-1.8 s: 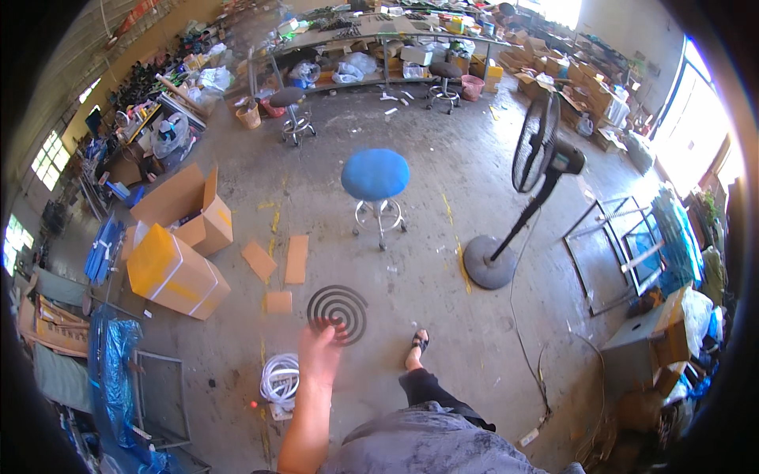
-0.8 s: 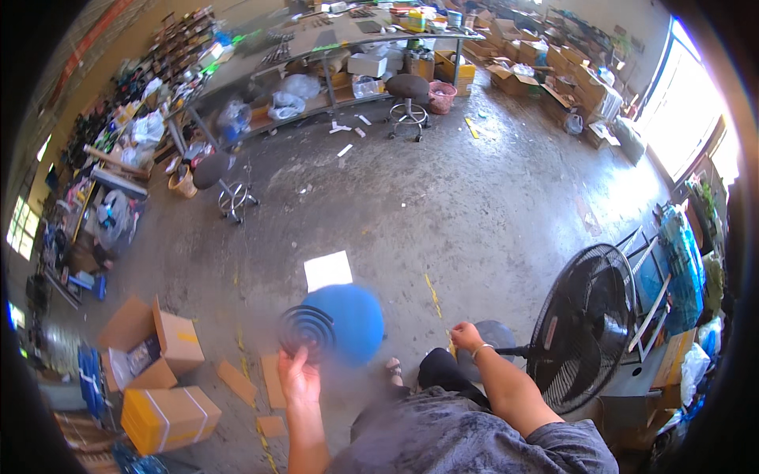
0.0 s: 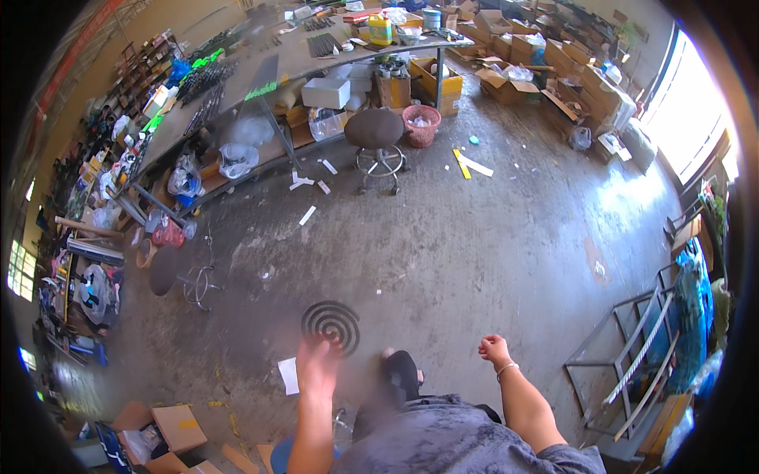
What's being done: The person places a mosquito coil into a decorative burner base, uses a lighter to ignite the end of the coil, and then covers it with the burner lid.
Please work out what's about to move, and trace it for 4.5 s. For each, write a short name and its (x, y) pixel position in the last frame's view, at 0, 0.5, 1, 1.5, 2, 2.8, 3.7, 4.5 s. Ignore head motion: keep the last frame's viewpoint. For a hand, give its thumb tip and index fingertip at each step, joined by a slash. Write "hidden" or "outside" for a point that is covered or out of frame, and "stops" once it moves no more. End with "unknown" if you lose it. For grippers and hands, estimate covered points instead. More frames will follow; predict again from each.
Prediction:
black spiral mosquito coil with glowing tip: (330, 328) (420, 157) (464, 148) (425, 197) (400, 260) (397, 272) (394, 292) (383, 268)
left hand: (327, 343)/(319, 334) (412, 162)/(410, 158) (460, 150)/(458, 148) (425, 198)/(420, 198) (401, 262)/(396, 263) (402, 276)/(399, 279) (396, 294)/(395, 302) (389, 273)/(386, 276)
right hand: (483, 341)/(483, 340) (528, 349)/(528, 351) (539, 290)/(539, 292) (477, 204)/(477, 205) (493, 253)/(489, 249) (456, 227)/(450, 226) (451, 228)/(445, 230) (452, 214)/(448, 212)

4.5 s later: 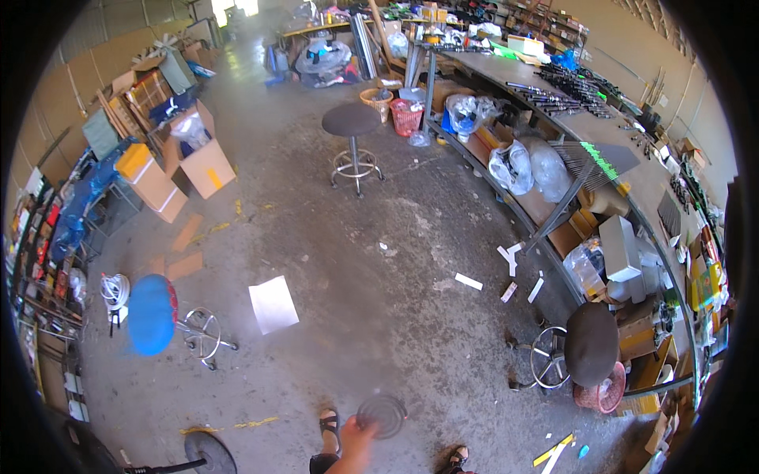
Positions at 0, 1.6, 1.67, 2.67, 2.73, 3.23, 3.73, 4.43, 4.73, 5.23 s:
black spiral mosquito coil with glowing tip: (382, 416) hidden hidden hidden hidden hidden hidden (717, 308) (716, 293) (713, 279)

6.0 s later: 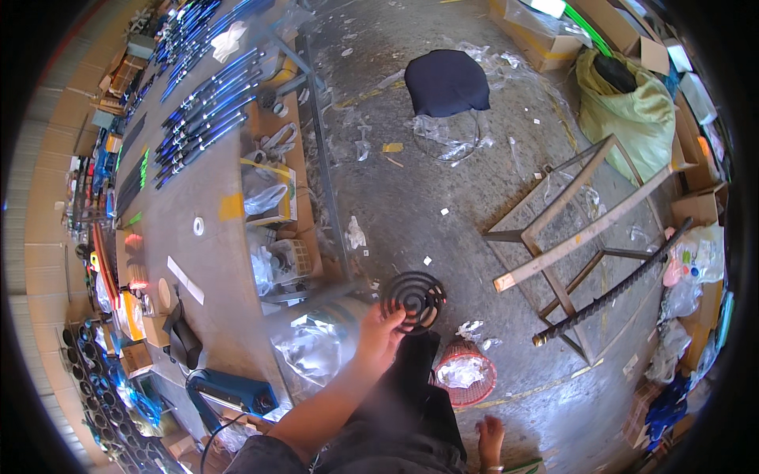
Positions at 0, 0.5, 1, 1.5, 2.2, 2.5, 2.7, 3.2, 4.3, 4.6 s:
black spiral mosquito coil with glowing tip: (413, 302) (406, 234) (380, 140) (388, 88) (366, 56) (375, 62) (383, 66) (435, 92) (386, 62) (370, 53)
round metal burner lid with floral cutouts: hidden hidden hidden (262, 104) (262, 104) (262, 104) (262, 104) (257, 112) (260, 101) (296, 93)
round metal burner base: hidden hidden hidden (270, 103) (270, 103) (270, 103) (270, 103) (267, 110) (269, 102) (307, 94)
left hand: (402, 315)/(399, 309) (401, 248)/(399, 235) (372, 156)/(371, 155) (352, 140)/(348, 144) (303, 117)/(303, 121) (276, 113)/(281, 119) (267, 110)/(277, 117) (261, 114)/(267, 117) (258, 110)/(263, 112) (297, 110)/(298, 111)
right hand: (482, 422)/(485, 419) (422, 267)/(422, 256) (390, 146)/(390, 144) (394, 91)/(395, 91) (373, 53)/(373, 54) (379, 57)/(380, 59) (384, 61)/(388, 63) (445, 92)/(439, 87) (387, 58)/(392, 59) (377, 52)/(377, 53)

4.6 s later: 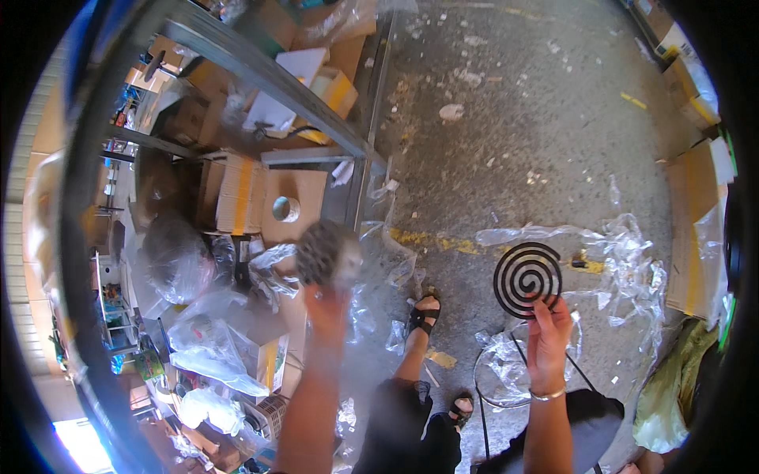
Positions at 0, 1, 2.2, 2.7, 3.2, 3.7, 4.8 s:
black spiral mosquito coil with glowing tip: (528, 281) hidden hidden outside outside outside (98, 385)
round metal burner lid with floral cutouts: (318, 252) hidden hidden hidden outside outside (99, 403)
round metal burner base: (344, 256) hidden hidden hidden outside outside (103, 402)

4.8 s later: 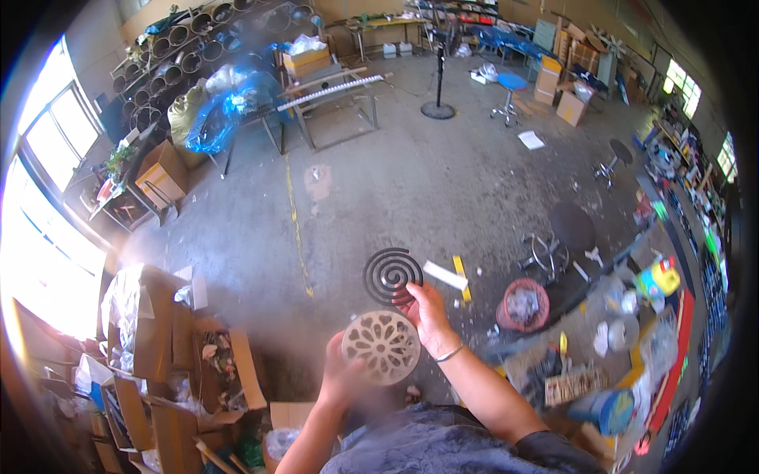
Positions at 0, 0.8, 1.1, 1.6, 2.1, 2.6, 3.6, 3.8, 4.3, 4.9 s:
black spiral mosquito coil with glowing tip: (393, 277) (432, 102) (415, 71) (422, 46) (409, 33) (410, 24) (430, 19) (435, 21) (432, 20) (427, 20)
round metal burner lid with floral cutouts: (381, 347) (412, 120) (404, 85) (412, 54) (404, 39) (405, 29) (411, 19) stops
round metal burner base: (381, 350) (411, 112) (403, 77) (410, 49) (403, 34) (404, 25) (411, 16) stops
left hand: (367, 360)/(349, 334) (402, 120)/(400, 118) (396, 86)/(391, 85) (405, 54)/(403, 56) (400, 39)/(396, 40) (401, 29)/(398, 30) (409, 19)/(407, 19) stops
right hand: (409, 285)/(403, 286) (441, 107)/(439, 108) (423, 74)/(422, 75) (427, 49)/(426, 50) (413, 34)/(412, 35) (414, 26)/(413, 26) (433, 20)/(432, 20) (438, 22)/(437, 23) (436, 21)/(435, 21) (430, 20)/(430, 21)

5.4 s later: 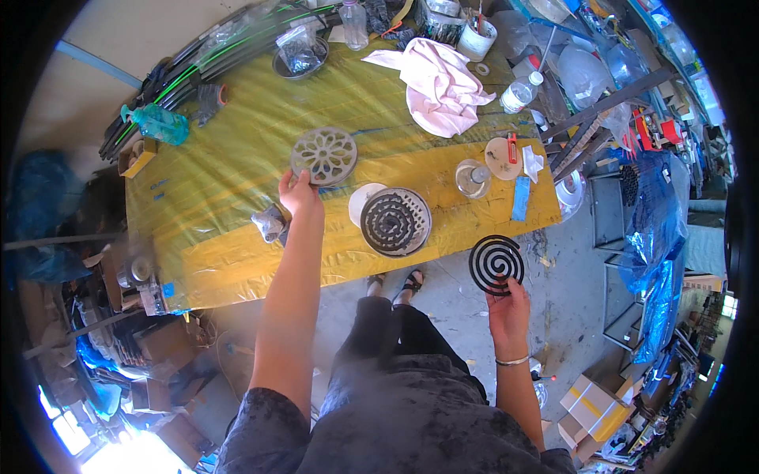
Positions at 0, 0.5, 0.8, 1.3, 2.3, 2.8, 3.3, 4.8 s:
black spiral mosquito coil with glowing tip: (496, 265) (484, 270) (479, 268) (470, 262) (398, 220) stops
round metal burner lid with floral cutouts: (324, 156) (321, 173) (321, 173) (321, 173) (321, 173) (321, 173) (321, 173) (326, 167)
black spiral mosquito coil: (388, 220) (390, 221) (392, 219) (391, 218) (314, 242) (304, 248) (319, 246) (480, 285)
left hand: (307, 173)/(291, 171) (393, 256)/(387, 238) (390, 250)/(386, 239) (388, 249)/(385, 235) (332, 273)/(322, 262) (328, 281)/(320, 270) (345, 287)/(337, 271) (335, 205)/(325, 140)
right hand: (514, 280)/(510, 276) (500, 284)/(497, 279) (495, 282)/(491, 278) (488, 274)/(483, 270) (418, 227)/(417, 230) (418, 228)/(419, 230) (426, 236)/(437, 216) (484, 304)/(483, 307)

